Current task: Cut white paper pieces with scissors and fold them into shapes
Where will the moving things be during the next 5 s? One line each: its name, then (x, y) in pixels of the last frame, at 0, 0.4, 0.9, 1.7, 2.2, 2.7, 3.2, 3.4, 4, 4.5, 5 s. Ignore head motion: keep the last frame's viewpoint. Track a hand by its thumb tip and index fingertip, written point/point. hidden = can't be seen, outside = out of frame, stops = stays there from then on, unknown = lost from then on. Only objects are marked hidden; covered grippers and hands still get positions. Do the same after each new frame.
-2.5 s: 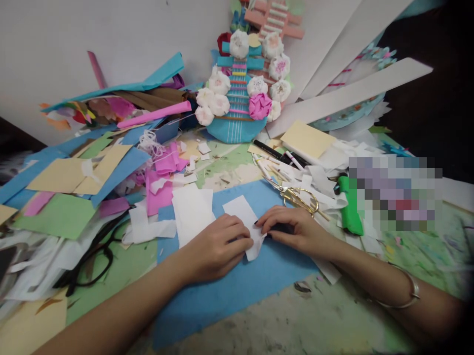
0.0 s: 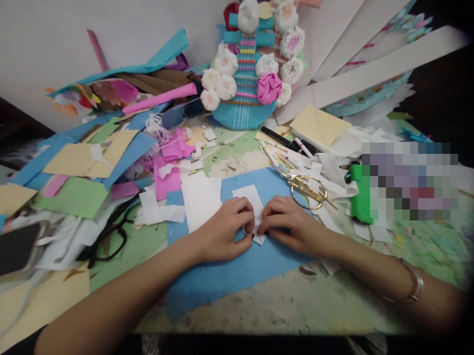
left hand: (248, 233)/(252, 235) (248, 235)/(252, 234) (261, 260)/(262, 247) (266, 273)/(264, 246) (266, 271)/(261, 240) (252, 240)/(259, 238) (249, 231)/(254, 238) (249, 231)/(254, 235) stops

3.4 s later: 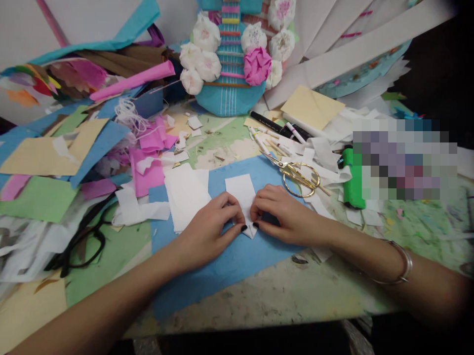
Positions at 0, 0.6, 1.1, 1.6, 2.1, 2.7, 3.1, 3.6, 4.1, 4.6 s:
left hand: (239, 224)/(244, 228) (241, 222)/(244, 225) (240, 222)/(244, 226) (241, 223)/(244, 226) (241, 224)/(246, 225) (242, 223)/(245, 226) (247, 226)/(248, 229) (241, 253)/(252, 232) (244, 260)/(253, 238) (246, 258)/(257, 235)

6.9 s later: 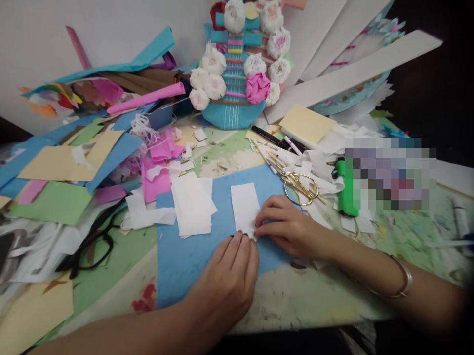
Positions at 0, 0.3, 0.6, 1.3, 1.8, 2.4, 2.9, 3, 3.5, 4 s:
left hand: (247, 267)/(255, 243) (245, 267)/(252, 243) (243, 263)/(252, 242) (244, 257)/(248, 240) (242, 261)/(248, 242) (253, 309)/(254, 248) (243, 227)/(252, 212) (246, 229)/(250, 210) (240, 236)/(254, 215) (246, 225)/(249, 221)
right hand: (265, 229)/(256, 238) (267, 230)/(255, 236) (263, 238)/(255, 239) (259, 244)/(250, 240) (260, 244)/(250, 241) (258, 244)/(250, 240) (266, 240)/(254, 232) (261, 240)/(256, 227) (264, 220)/(253, 217) (260, 222)/(248, 219)

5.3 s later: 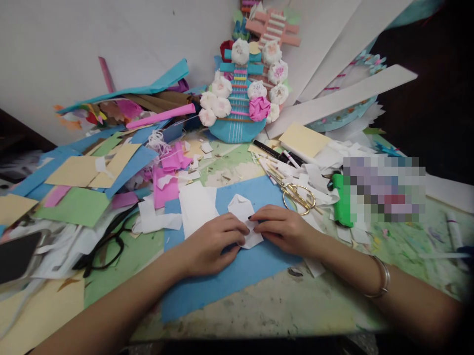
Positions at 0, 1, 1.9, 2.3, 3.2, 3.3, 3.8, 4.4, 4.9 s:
small white paper piece: (245, 220) (247, 225) stops
left hand: (239, 245)/(248, 250) (242, 242)/(249, 249) (239, 241)/(245, 239) (241, 241)/(247, 240) (246, 242)/(246, 246) (248, 242)/(249, 249) (246, 260)/(248, 259) (243, 275)/(254, 264) (242, 277)/(256, 262)
right hand: (262, 232)/(255, 235) (261, 236)/(252, 243) (260, 256)/(253, 255) (264, 256)/(256, 262) (266, 254)/(260, 263) (265, 253)/(260, 260) (263, 252)/(260, 256) (262, 249)/(262, 251) (263, 249)/(263, 252)

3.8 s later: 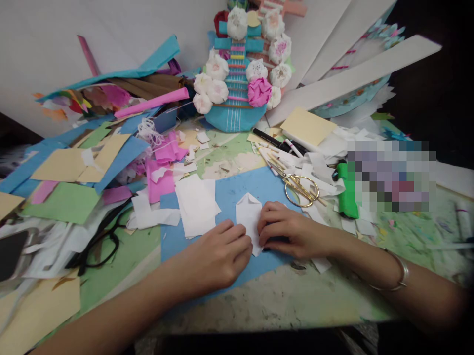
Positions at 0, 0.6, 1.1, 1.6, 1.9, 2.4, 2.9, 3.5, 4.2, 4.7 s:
left hand: (247, 255)/(249, 254) (244, 270)/(255, 258) (243, 272)/(258, 256) (245, 273)/(257, 254) (247, 272)/(255, 254) (247, 273)/(255, 256) (246, 275)/(254, 257) (245, 273)/(251, 258) (245, 277)/(254, 259) (244, 277)/(253, 257)

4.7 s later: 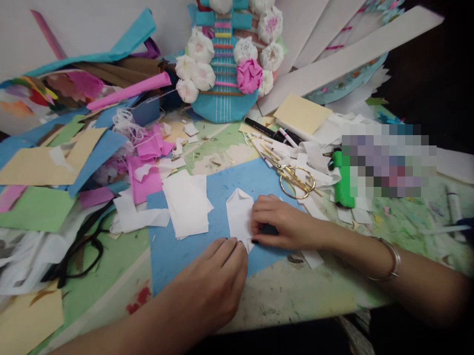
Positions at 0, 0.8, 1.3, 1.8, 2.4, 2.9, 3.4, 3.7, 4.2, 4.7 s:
left hand: (240, 276)/(249, 254) (233, 276)/(243, 250) (233, 276)/(245, 249) (232, 274)/(244, 248) (240, 245)/(243, 247) (239, 240)/(239, 243) stops

